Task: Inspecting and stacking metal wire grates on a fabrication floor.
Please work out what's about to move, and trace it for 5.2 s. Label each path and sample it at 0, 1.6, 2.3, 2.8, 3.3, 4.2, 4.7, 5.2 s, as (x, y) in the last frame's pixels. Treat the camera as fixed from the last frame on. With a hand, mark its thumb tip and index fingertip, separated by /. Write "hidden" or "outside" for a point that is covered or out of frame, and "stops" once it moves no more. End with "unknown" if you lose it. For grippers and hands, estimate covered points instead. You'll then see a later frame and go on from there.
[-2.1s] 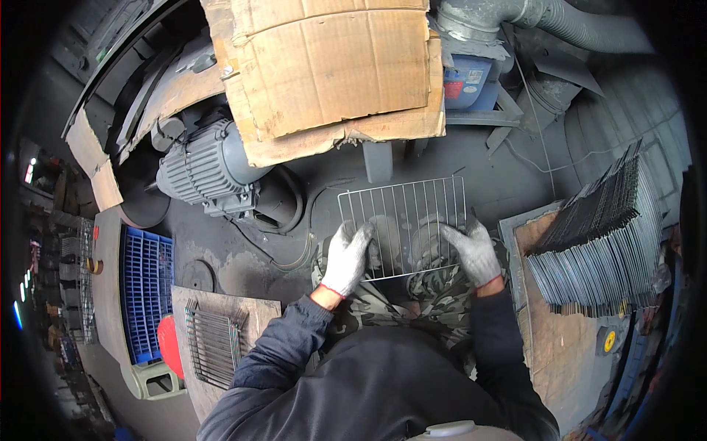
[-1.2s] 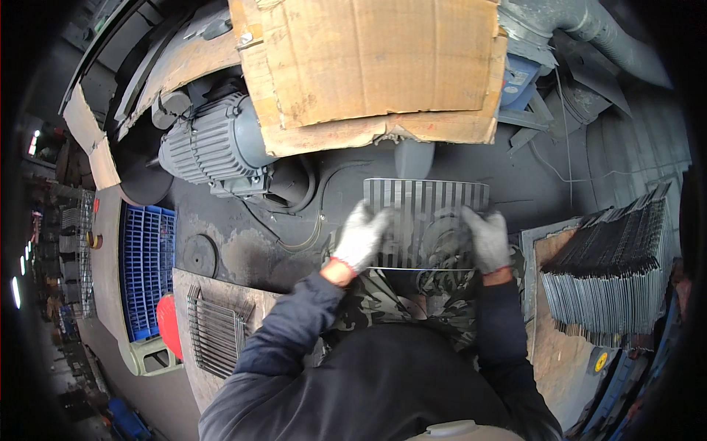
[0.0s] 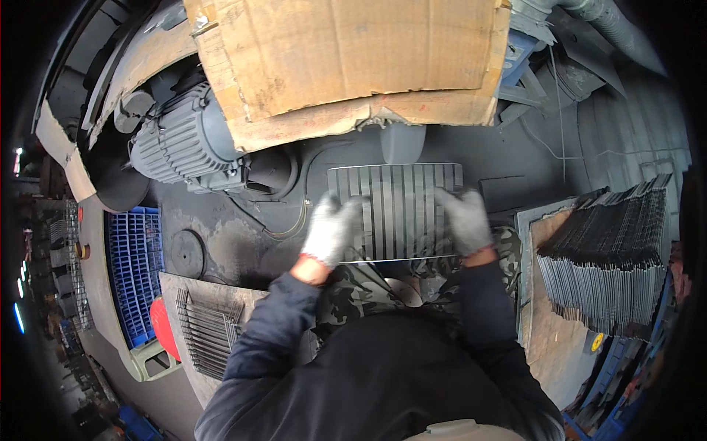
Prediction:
metal wire grate: (395, 212) (457, 181) (280, 292) (323, 307) (344, 302) (363, 256) (367, 194) hidden
left hand: (357, 202)/(351, 197) (390, 175)/(399, 178) (234, 319)/(232, 299) (275, 326)/(267, 316) (289, 315)/(275, 301) (309, 265)/(317, 254) (310, 201)/(321, 195) (351, 278)/(351, 258)
right hand: (434, 192)/(432, 193) (510, 164)/(498, 167) (330, 255)/(310, 238) (385, 306)/(369, 269) (403, 307)/(394, 289) (417, 227)/(404, 225) (422, 178)/(414, 179) unknown

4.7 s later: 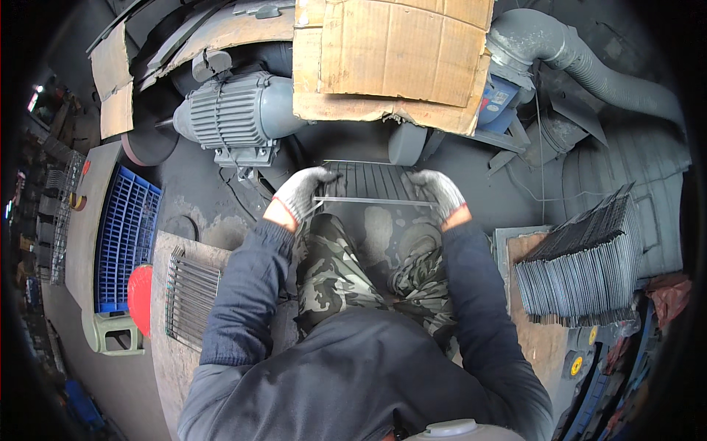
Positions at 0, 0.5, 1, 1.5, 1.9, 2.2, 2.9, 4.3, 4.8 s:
metal wire grate: (373, 183) (657, 186) (640, 231) (636, 233) hidden hidden hidden hidden hidden
left hand: (329, 176)/(338, 175) (355, 234)/(357, 220) (352, 248)/(353, 245) (364, 253)/(367, 249) (361, 257)/(364, 252) (355, 261)/(359, 255) (340, 274)/(344, 265) (177, 301)/(170, 292) (162, 296)/(161, 290)
right hand: (418, 180)/(412, 180) (656, 258)/(661, 243) (645, 261)/(649, 240) (625, 254)/(637, 246) (617, 255)/(630, 245) (629, 259)/(635, 247) (627, 247)/(634, 238) unknown

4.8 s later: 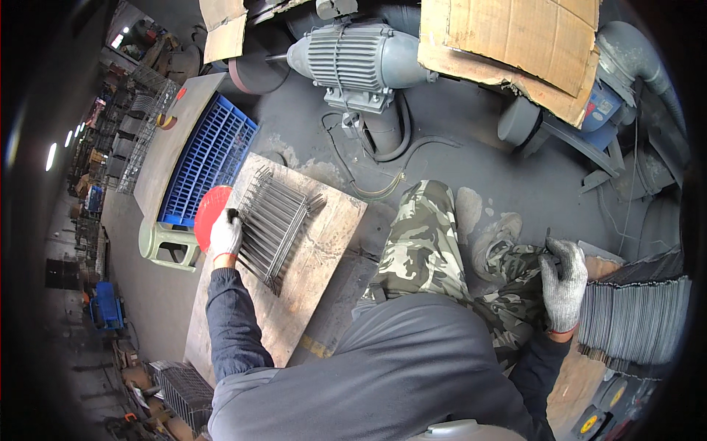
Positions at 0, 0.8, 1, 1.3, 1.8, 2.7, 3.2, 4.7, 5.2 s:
metal wire grate: (268, 225) (461, 217) (498, 212) (510, 198) (508, 217) (505, 220) (502, 221) (538, 227) (567, 221)
left hand: (234, 217)/(234, 211) (427, 167)/(445, 142) (469, 174)/(487, 138) (476, 176)/(469, 157) (480, 192)/(481, 191) (486, 202)/(488, 203) (484, 206)/(485, 206) (528, 242)/(527, 228) (550, 268)/(537, 235)
right hand: (548, 261)/(553, 244) (507, 205)/(523, 166) (538, 202)/(538, 195) (553, 197)/(551, 192) (549, 210)/(543, 208) (546, 235)/(545, 214) (546, 234)/(543, 212) (560, 220)/(541, 213) (567, 239)/(564, 218)

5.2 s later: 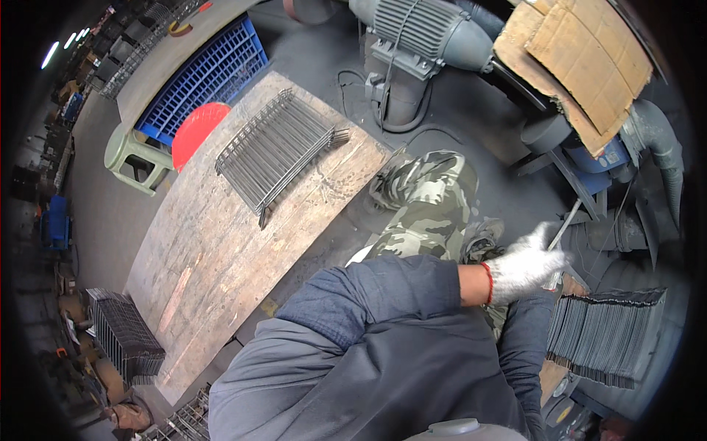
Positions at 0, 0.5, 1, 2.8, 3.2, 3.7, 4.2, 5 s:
metal wire grate: (563, 234) (567, 241) (562, 231) (523, 199) (533, 197) (535, 201) (537, 200) (489, 164)
left hand: (564, 257)/(550, 231) (587, 268)/(567, 231) (576, 249)/(554, 221) (508, 171)/(504, 172) (516, 167)/(509, 167) (515, 174)/(506, 171) (518, 172)/(512, 170) (473, 137)/(470, 141)
right hand: (555, 252)/(558, 232) (526, 243)/(516, 225) (523, 241)/(510, 229) (551, 210)/(546, 208) (564, 205)/(559, 205) (564, 205)/(559, 204) (564, 208)/(562, 206) (524, 190)/(517, 181)

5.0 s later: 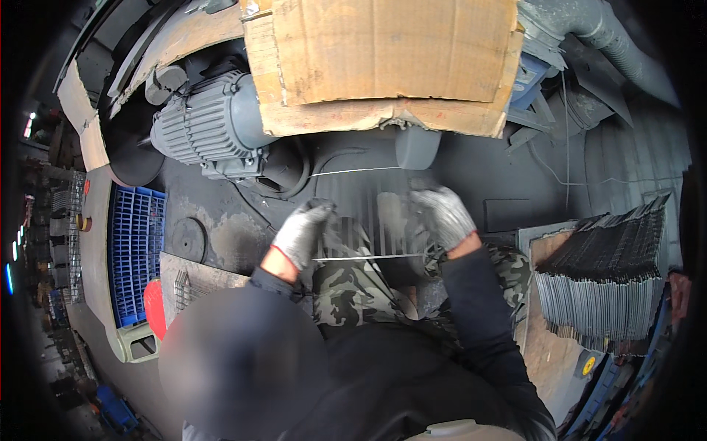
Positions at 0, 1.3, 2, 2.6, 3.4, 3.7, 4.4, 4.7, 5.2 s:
metal wire grate: (368, 214) (346, 211) (442, 208) (418, 228) (417, 218) (407, 216) (437, 220) (373, 218) (386, 211)
left hand: (332, 207)/(335, 205) (300, 208)/(304, 203) (337, 253)/(287, 223) (383, 215)/(371, 205) (382, 198)/(376, 195) (374, 201)/(372, 196) (405, 200)/(395, 196) (343, 202)/(341, 200) (344, 193)/(349, 194)
right hand: (425, 205)/(412, 198) (389, 194)/(385, 195) (474, 243)/(480, 224) (462, 226)/(468, 207) (461, 201)/(456, 201) (453, 208)/(451, 209) (479, 200)/(474, 194) (420, 192)/(419, 202) (436, 198)/(432, 205)

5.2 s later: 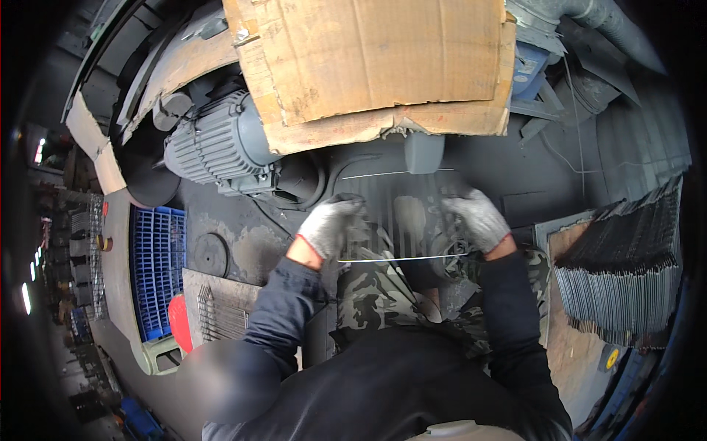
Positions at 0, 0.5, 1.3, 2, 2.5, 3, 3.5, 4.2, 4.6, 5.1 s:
metal wire grate: (401, 216) (477, 213) (368, 258) (430, 226) (379, 225) hidden hidden hidden hidden hidden
metal wire grate: hidden hidden hidden hidden hidden hidden hidden (205, 293) (370, 288) (434, 225)
left hand: (359, 201)/(364, 202) (428, 198)/(432, 202) (331, 275)/(324, 261) (397, 220)/(389, 215) (343, 228)/(339, 220) (191, 325)/(184, 314) (202, 338)/(203, 336) (174, 314)/(167, 298) (325, 255)/(324, 243) (396, 213)/(394, 204)
right hand: (450, 200)/(447, 208) (525, 202)/(516, 196) (422, 244)/(418, 227) (469, 207)/(471, 196) (409, 201)/(414, 205) unknown

